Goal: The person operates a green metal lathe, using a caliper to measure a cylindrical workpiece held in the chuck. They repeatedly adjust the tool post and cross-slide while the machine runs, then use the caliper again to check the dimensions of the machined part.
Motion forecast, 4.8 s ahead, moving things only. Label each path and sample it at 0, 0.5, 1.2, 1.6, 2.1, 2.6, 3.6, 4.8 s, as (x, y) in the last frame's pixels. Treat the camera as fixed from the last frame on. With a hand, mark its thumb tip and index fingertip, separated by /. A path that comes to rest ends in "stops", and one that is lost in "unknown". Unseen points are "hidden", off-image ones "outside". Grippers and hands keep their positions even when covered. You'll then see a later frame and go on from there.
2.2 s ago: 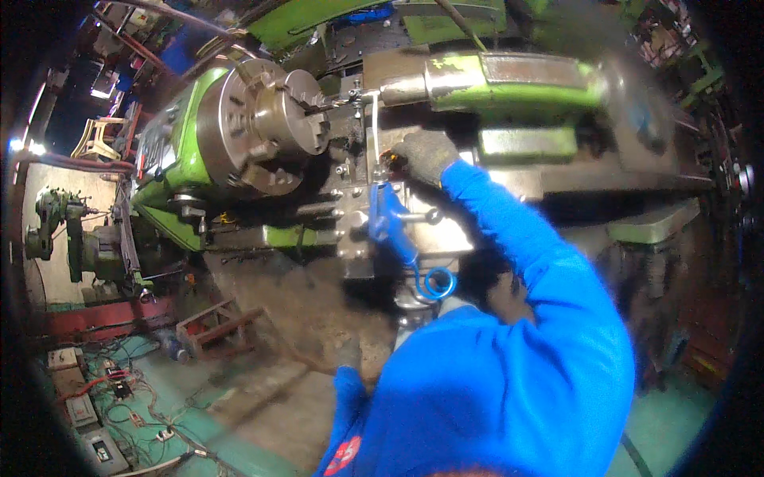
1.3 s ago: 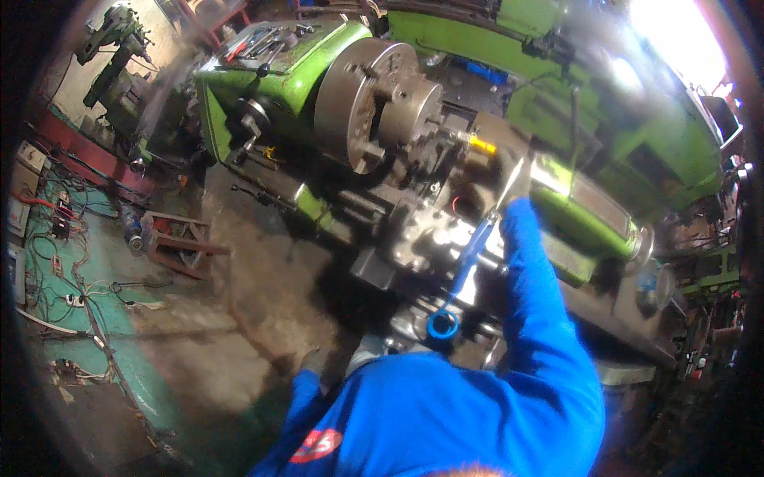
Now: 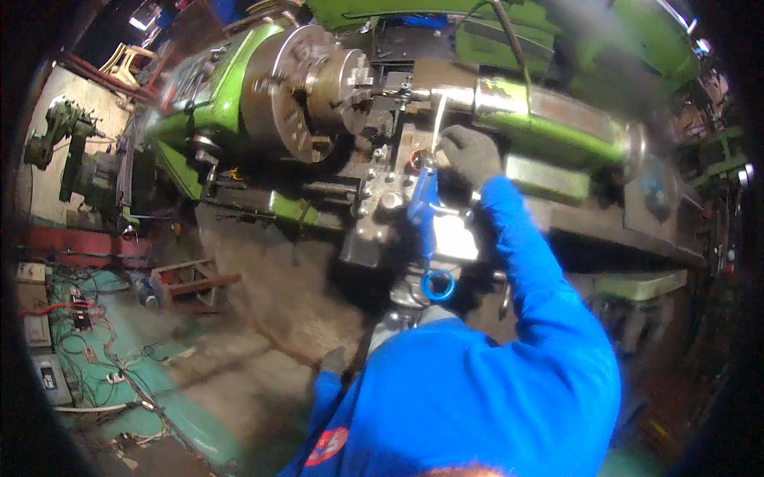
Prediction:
left hand: (345, 356)/(344, 349) (331, 340)/(334, 333) (341, 348)/(342, 340) (339, 352)/(340, 343) (335, 350)/(337, 343) (338, 347)/(339, 341) (349, 348)/(350, 344) (361, 324)/(361, 322)
right hand: (443, 140)/(442, 133) (434, 158)/(428, 145) (474, 163)/(478, 149) (471, 152)/(474, 150) (463, 161)/(475, 157) (459, 164)/(471, 161) (443, 166)/(454, 160) (459, 171)/(458, 164)

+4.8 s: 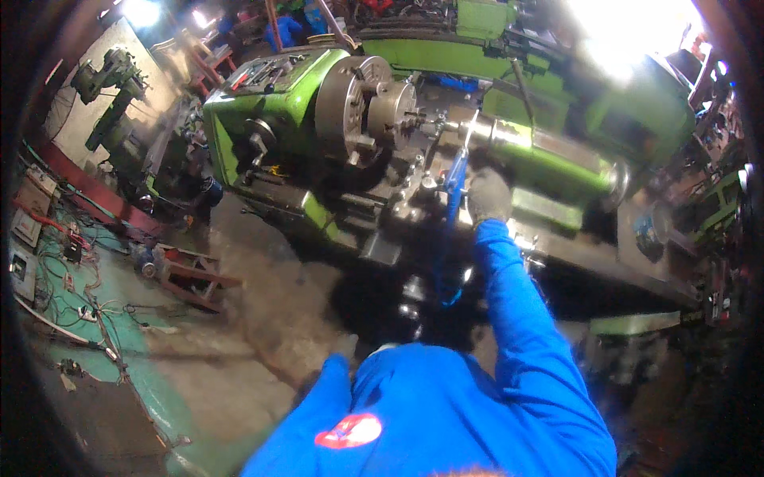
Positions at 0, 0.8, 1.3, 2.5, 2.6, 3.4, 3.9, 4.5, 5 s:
left hand: (356, 338)/(356, 338) (328, 334)/(326, 336) (339, 355)/(337, 355) (342, 316)/(341, 314) (338, 315)/(338, 313) (369, 330)/(373, 327) (344, 314)/(345, 313) (355, 320)/(356, 318) (351, 326)/(350, 323)
right hand: (489, 183)/(488, 182) (257, 258)/(250, 248) (220, 364)/(207, 355) (469, 167)/(470, 158) (469, 167)/(470, 158) (470, 170)/(470, 167) (483, 175)/(482, 175) (512, 258)/(514, 253) (489, 395)/(489, 399)

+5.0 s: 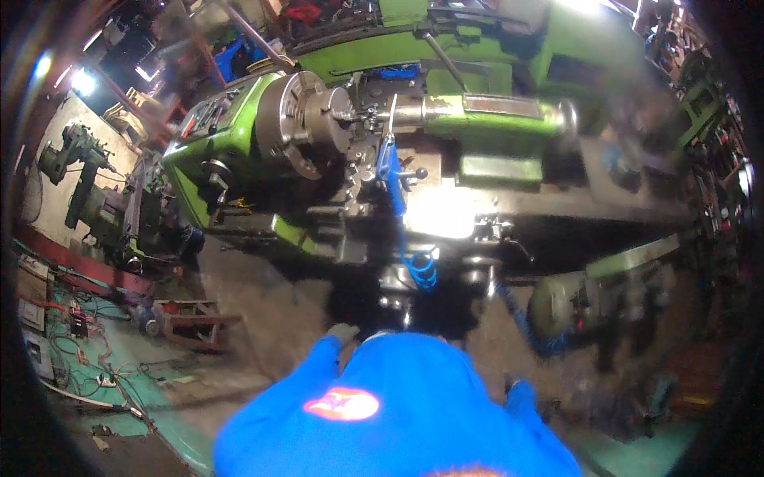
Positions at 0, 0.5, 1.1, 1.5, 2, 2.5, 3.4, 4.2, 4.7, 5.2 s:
thin metal lathe control lever: hidden (303, 240) (299, 248) (297, 242) (301, 241) (308, 250) (309, 256) (300, 243) stops
left hand: (353, 335)/(352, 332) (357, 340)/(359, 337) (308, 261)/(315, 260) (309, 264)/(305, 261) (305, 262)/(302, 264) (314, 269)/(305, 268) (317, 272)/(309, 271) (296, 247)/(301, 248) (292, 241)/(301, 244) (300, 250)/(301, 252)
right hand: (505, 371)/(506, 374) (501, 357)/(504, 359) (492, 362)/(496, 364) (484, 369)/(488, 370) (489, 377)/(494, 379) (502, 374)/(507, 375) (500, 369)/(507, 369) (484, 353)/(490, 354) (484, 358)/(491, 357) (486, 373)/(491, 373)

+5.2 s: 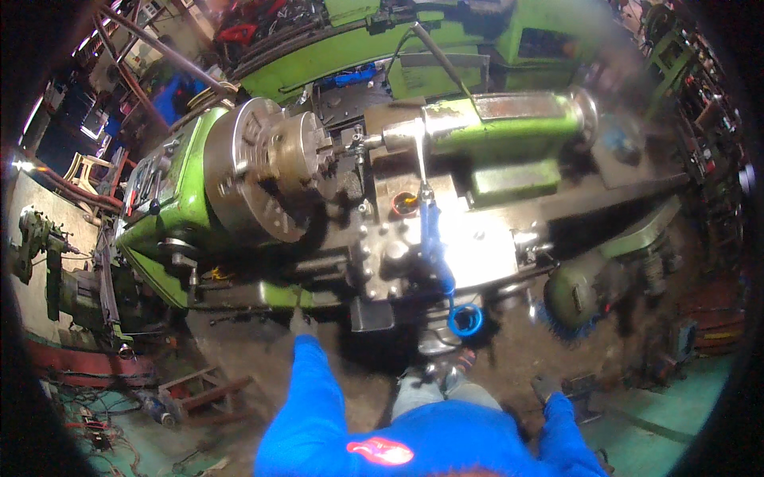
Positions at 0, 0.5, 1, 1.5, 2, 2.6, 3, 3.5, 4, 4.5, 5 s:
blue air blow gun with coiled hose: (431, 227) (431, 227) (431, 227) (431, 227) (431, 227) (480, 272) (530, 162) (381, 164) stops
thin metal lathe control lever: (298, 301) (299, 298) (298, 298) (295, 300) (312, 312) (313, 320) stops
left hand: (299, 308)/(301, 310) (307, 315)/(307, 316) (306, 314)/(304, 317) (307, 310)/(305, 310) (343, 330)/(333, 326) (376, 252)/(368, 235) (421, 241)/(404, 236) stops
right hand: (533, 381)/(536, 378) (532, 380)/(535, 379) (532, 380)/(536, 379) (553, 338)/(556, 330) (430, 282)/(470, 218) (469, 295)/(464, 249) (515, 174)/(498, 165) (369, 177)/(373, 161) (369, 173)/(379, 161) stops

